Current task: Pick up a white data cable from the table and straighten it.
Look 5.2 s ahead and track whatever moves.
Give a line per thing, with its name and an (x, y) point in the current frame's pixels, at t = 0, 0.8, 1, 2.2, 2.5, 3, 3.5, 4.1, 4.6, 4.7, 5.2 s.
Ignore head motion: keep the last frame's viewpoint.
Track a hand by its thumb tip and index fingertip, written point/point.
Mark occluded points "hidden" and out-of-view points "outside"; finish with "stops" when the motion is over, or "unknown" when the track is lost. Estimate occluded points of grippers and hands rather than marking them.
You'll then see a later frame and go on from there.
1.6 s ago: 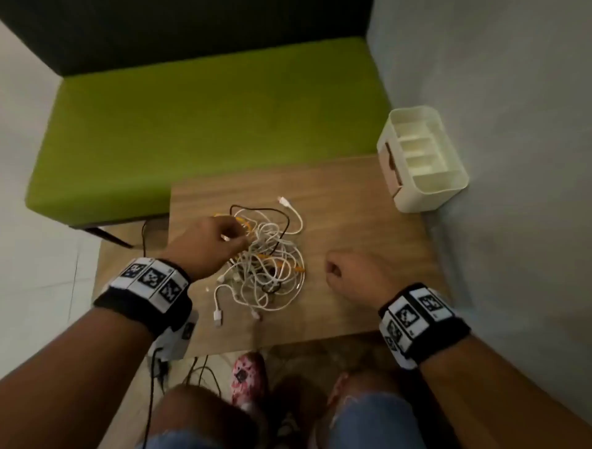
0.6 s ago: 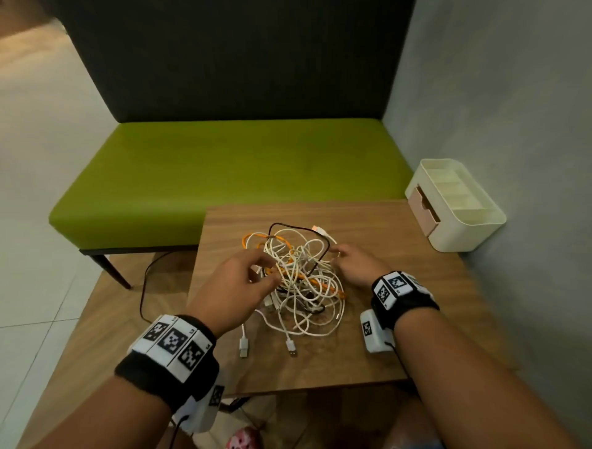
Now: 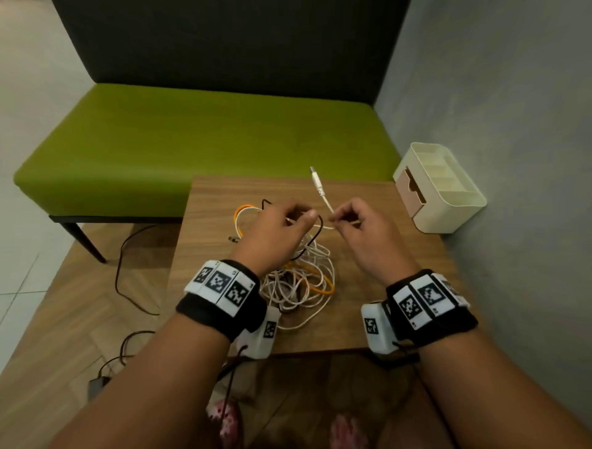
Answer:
white USB cable: (326, 200) (321, 197) (330, 200) (335, 186) (352, 203) (354, 210) (365, 202) (348, 207) (354, 206) (360, 197) (358, 178)
tangled bunch of white, orange and black cables: (298, 268) (313, 263) (354, 252) (382, 251) (377, 256) stops
left hand: (315, 211)/(315, 210) (326, 195)/(333, 195) (334, 198)/(348, 201) (346, 173)/(351, 196) (363, 182)/(369, 204) (357, 202)/(362, 216) (370, 192)/(365, 216) (328, 202)/(324, 215) (360, 199)/(354, 220) (360, 181)/(358, 203) (333, 190)/(334, 209)
right hand: (334, 219)/(330, 218) (316, 270)/(308, 255) (369, 264)/(361, 258) (408, 208)/(411, 217) (363, 228)/(359, 222) (370, 214)/(370, 220) (377, 203)/(375, 211) (382, 208)/(380, 216) (369, 203)/(368, 210) (371, 202)/(369, 211) (391, 190)/(380, 194)

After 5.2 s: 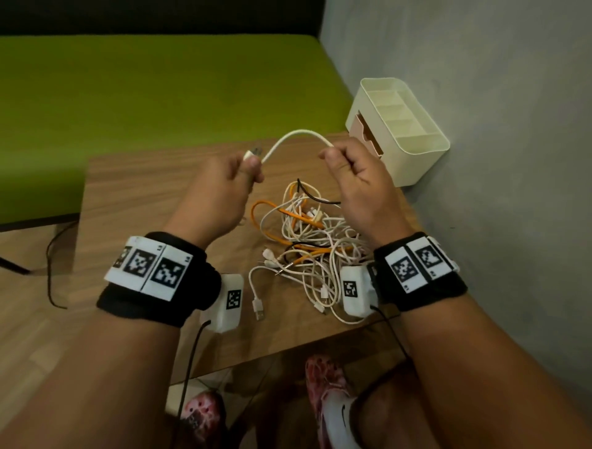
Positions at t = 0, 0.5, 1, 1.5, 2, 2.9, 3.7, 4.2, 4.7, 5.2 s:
white USB cable: (291, 134) (298, 172) (292, 168) (296, 162) (276, 164) (263, 127) (297, 167) (255, 153) (293, 181) (252, 150)
left hand: (256, 157)/(262, 183) (294, 167)/(288, 182) (260, 179)/(258, 198) (291, 146)/(290, 177) (253, 167)/(254, 185) (228, 135)/(237, 167) (291, 158)/(298, 167) (211, 115)/(226, 144) (293, 178)/(286, 194) (218, 122)/(230, 153)
right hand: (330, 148)/(319, 154) (305, 169)/(301, 170) (333, 150)/(327, 159) (301, 166)/(302, 182) (344, 141)/(335, 144) (326, 154)/(315, 157) (301, 166)/(296, 167) (311, 180)/(314, 187) (296, 181)/(292, 185) (317, 164)/(316, 177)

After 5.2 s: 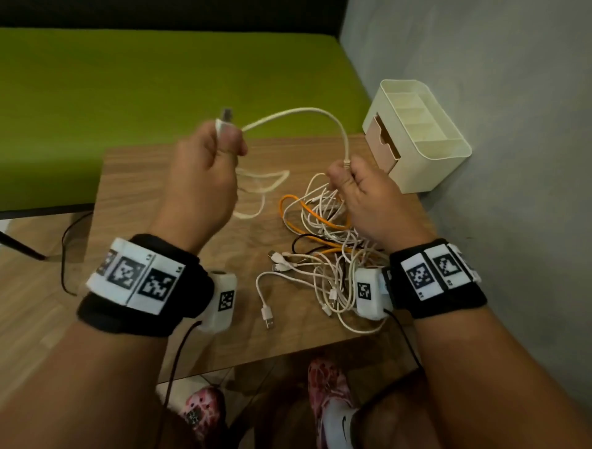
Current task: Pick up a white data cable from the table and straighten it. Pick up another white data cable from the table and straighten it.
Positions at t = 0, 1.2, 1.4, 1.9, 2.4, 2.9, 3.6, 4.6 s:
white USB cable: (268, 148) (273, 334) (275, 325) (258, 319) (256, 300) (272, 260) (279, 265) (275, 265)
white USB cable: (270, 273) (269, 326) (267, 327) (262, 288) (258, 300) (302, 190) (298, 207) (283, 205)
left hand: (236, 118)/(246, 150) (270, 206)/(307, 231) (248, 199)/(282, 210) (260, 223)/(259, 230) (228, 176)/(246, 193) (267, 173)/(277, 175) (296, 184)/(299, 185) (216, 134)/(243, 151)
right hand: (333, 166)/(331, 178) (268, 366)/(255, 315) (265, 337)/(255, 325) (275, 288)/(264, 283) (269, 293)/(260, 289) (299, 181)/(301, 181) (298, 190)/(295, 187) (293, 216)/(306, 227)

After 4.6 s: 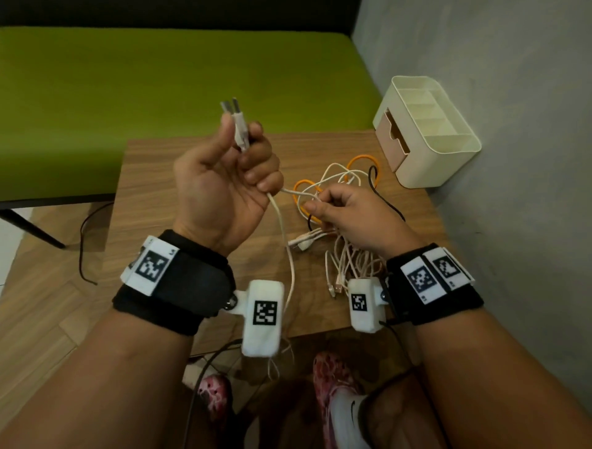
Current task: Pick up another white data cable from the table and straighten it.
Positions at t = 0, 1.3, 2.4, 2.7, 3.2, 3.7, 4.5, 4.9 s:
white USB cable: (287, 245) (293, 270) (283, 274) (283, 282) (279, 275) (284, 266) (280, 286) (253, 267)
white USB cable: (294, 193) (305, 194) (306, 202) (319, 186) (301, 170) (305, 160) (303, 191) (278, 163)
left hand: (235, 121)/(260, 137) (305, 170)/(306, 179) (293, 169)/(300, 162) (311, 186)/(304, 207) (274, 163)/(274, 170) (278, 144)/(287, 162) (301, 184)/(305, 193) (226, 127)/(239, 154)
right hand: (304, 204)/(316, 215) (310, 195)/(309, 203) (318, 201)/(314, 201) (319, 184)/(316, 189) (324, 180)/(323, 193) (316, 185)/(319, 200) (312, 174)/(305, 184) (320, 181)/(317, 197)

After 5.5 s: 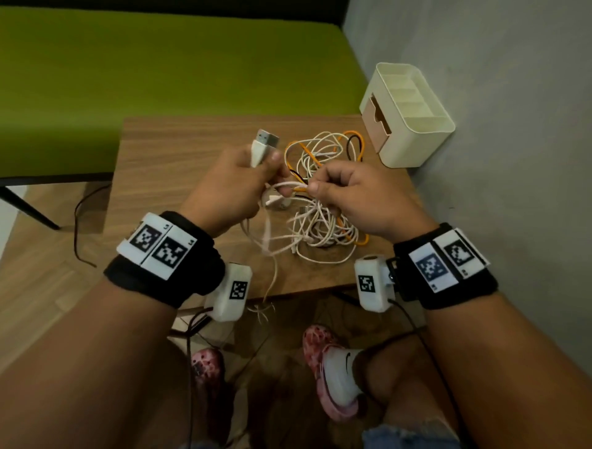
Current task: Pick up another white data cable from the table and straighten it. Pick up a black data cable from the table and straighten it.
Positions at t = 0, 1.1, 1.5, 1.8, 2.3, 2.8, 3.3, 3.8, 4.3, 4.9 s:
white USB cable: (274, 264) (266, 253) (255, 263) (250, 268) (241, 269) (241, 257) (243, 248) (251, 229) (260, 231) (266, 231)
white USB cable: (287, 187) (282, 240) (275, 251) (284, 265) (266, 276) (266, 261) (270, 256) (281, 237) stops
white USB cable: hidden (271, 205) (271, 205) (271, 205) (262, 206) (271, 207) (272, 208) (291, 158) (288, 144) (284, 148)
left hand: (277, 153)/(285, 175) (231, 143)/(248, 157) (208, 140)/(225, 153) (219, 146)/(235, 159) (221, 164)/(234, 178) (219, 153)/(249, 178) (233, 155)/(240, 165) (234, 128)/(271, 147) (270, 137)/(287, 146) (273, 134)/(286, 149)
right hand: (307, 187)/(313, 199) (278, 249)/(281, 233) (262, 233)/(264, 246) (266, 254)/(265, 264) (266, 207)/(257, 202) (280, 202)/(277, 198) (273, 207)/(274, 206) (290, 146)/(294, 139) (284, 149)/(288, 138) (280, 156)/(297, 162)

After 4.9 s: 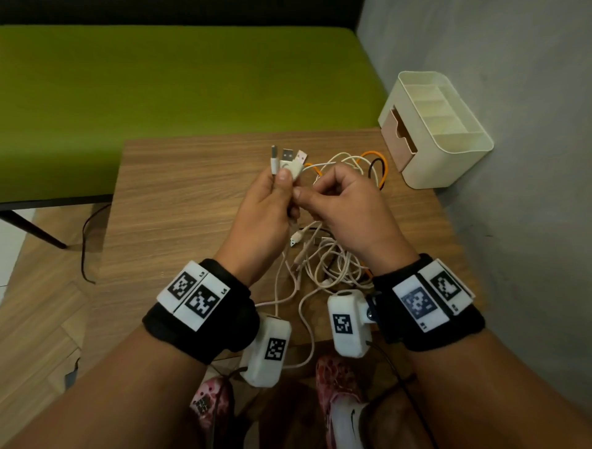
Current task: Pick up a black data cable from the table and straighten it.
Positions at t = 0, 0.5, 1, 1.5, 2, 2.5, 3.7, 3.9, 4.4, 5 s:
white USB cable: (277, 282) (267, 267) (246, 267) (249, 273) (236, 266) (266, 265) (240, 274) (248, 275) (265, 279) (270, 291)
white USB cable: (296, 289) (299, 285) (272, 273) (258, 275) (260, 274) (277, 284) (267, 294) (265, 294) (278, 301) (288, 306)
white USB cable: (298, 185) (286, 214) (276, 199) (292, 171) (276, 186) (294, 172) (286, 165) (288, 167) (302, 187) (305, 200)
left hand: (284, 167)/(300, 184) (250, 147)/(269, 163) (223, 119)/(226, 153) (255, 156)/(247, 180) (248, 141)/(252, 164) (271, 150)/(267, 172) (253, 171)/(252, 183) (261, 167)/(260, 175) (295, 181)/(289, 200) (301, 191)/(291, 205)
right hand: (292, 191)/(313, 198) (276, 233)/(276, 223) (304, 196)/(313, 201) (324, 194)/(329, 201) (308, 205)/(307, 212) (308, 193)/(307, 207) (319, 194)/(317, 207) (319, 202)/(318, 215) (311, 189)/(309, 200) (313, 200)/(314, 208)

